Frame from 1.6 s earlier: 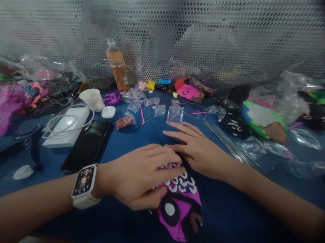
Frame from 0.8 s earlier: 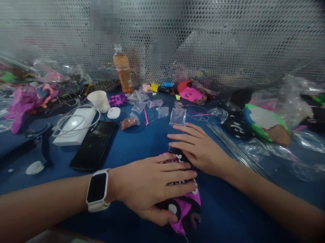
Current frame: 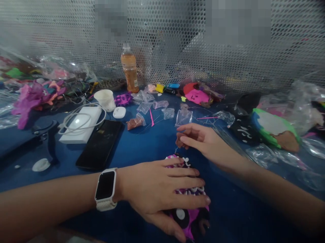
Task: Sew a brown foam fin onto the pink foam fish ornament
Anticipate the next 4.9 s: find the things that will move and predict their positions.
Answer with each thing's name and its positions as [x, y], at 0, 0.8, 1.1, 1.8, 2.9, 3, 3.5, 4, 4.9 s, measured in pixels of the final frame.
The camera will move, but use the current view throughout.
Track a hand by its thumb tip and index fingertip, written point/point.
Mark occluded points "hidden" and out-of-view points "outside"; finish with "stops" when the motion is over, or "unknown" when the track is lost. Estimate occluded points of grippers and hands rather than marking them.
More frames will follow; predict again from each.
brown and black foam fin: [182, 140] [178, 140] [178, 139] [178, 140] [177, 144] [176, 144] [177, 147] [186, 144] [180, 147]
left hand: outside/[209, 201] [185, 241]/[206, 201] [186, 242]/[206, 201] outside/[205, 200] [187, 238]/[205, 199] [187, 235]/[205, 199] [187, 237]/[204, 199] [174, 162]/[179, 162] [167, 158]/[178, 155]
right hand: [182, 135]/[180, 129] [179, 138]/[175, 134] [180, 138]/[176, 133] [180, 138]/[176, 135] [177, 143]/[170, 141] [177, 143]/[171, 144] [177, 145]/[172, 149] [177, 148]/[172, 145] [185, 147]/[178, 145]

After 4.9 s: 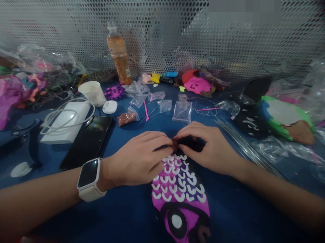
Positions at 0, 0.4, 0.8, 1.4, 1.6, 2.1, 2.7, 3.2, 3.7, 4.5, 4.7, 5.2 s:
pink foam fish with white scales: [181, 198] [181, 198] [181, 198] [181, 198] [181, 198] [181, 198] [176, 215] [179, 184] [184, 165] [186, 166] [190, 167] [189, 169]
brown and black foam fin: [178, 144] [175, 142] [176, 144] [177, 146] [176, 144] [175, 145] [163, 142] [141, 128] [145, 131] [152, 137] [158, 133] [164, 129]
left hand: [163, 158]/[175, 153] [161, 155]/[177, 149] [163, 153]/[179, 147] [163, 155]/[182, 151] [163, 153]/[181, 152] [172, 146]/[175, 137] [178, 152]/[173, 149] [166, 130]/[157, 139] [163, 134]/[151, 142] [163, 145]/[167, 138] [161, 155]/[170, 123] [165, 143]/[166, 134]
right hand: [183, 144]/[175, 142] [182, 144]/[176, 142] [185, 144]/[180, 144] [186, 148]/[182, 149] [184, 145]/[177, 137] [179, 147]/[183, 147] [178, 193]/[177, 162] [178, 158]/[173, 139] [175, 155]/[178, 138] [177, 154]/[178, 141] [183, 154]/[184, 128] [188, 155]/[177, 133]

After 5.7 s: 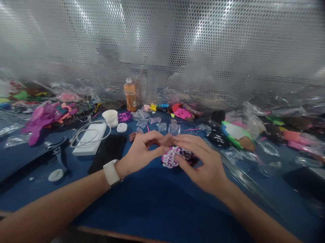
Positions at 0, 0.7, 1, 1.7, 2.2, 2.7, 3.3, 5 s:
pink foam fish with white scales: [179, 157] [185, 158] [186, 158] [186, 159] [187, 160] [185, 161] [184, 160] [188, 186]
brown and black foam fin: [166, 140] [172, 146] [175, 145] [176, 147] [177, 147] [176, 149] [175, 149] hidden
left hand: [171, 149]/[169, 147] [175, 154]/[178, 153] [177, 154]/[178, 150] [179, 154]/[177, 155] [178, 155]/[175, 156] [178, 158]/[176, 157] [177, 156]/[178, 155] [167, 168]/[172, 167]
right hand: [177, 155]/[173, 145] [179, 152]/[180, 144] [183, 148]/[184, 141] [183, 148]/[182, 139] [184, 151]/[181, 141] [187, 154]/[182, 149] [184, 153]/[182, 149] [186, 156]/[186, 152]

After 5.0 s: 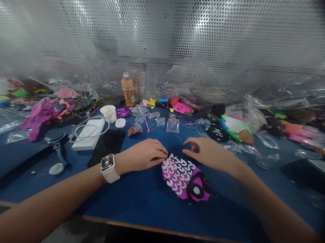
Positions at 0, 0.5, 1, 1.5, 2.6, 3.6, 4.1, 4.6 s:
thin pink stick tool: [147, 126] [147, 126] [147, 126] [148, 124] [179, 131] [176, 132] [173, 136] [172, 137]
left hand: [164, 161]/[169, 160] [166, 156]/[168, 158] [166, 157]/[167, 158] [164, 150]/[163, 152] [154, 155]/[162, 151] [157, 158]/[164, 159] [157, 159]/[164, 147] [157, 154]/[162, 149]

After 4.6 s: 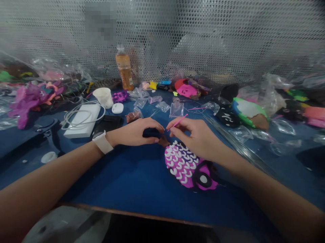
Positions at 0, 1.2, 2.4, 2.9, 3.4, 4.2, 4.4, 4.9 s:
thin pink stick tool: [178, 123] [177, 131] [175, 133] [177, 130] [181, 125] [176, 136] stops
left hand: [159, 141]/[165, 136] [160, 143]/[164, 139] [161, 144]/[164, 139] [161, 144]/[165, 139] [160, 144]/[167, 138] [157, 143]/[157, 142] stops
right hand: [171, 128]/[167, 132] [170, 135]/[166, 138] [169, 138]/[166, 141] [171, 135]/[168, 139] [174, 129]/[172, 133] [170, 140]/[165, 140] [170, 141]/[163, 142] [170, 142]/[163, 143]

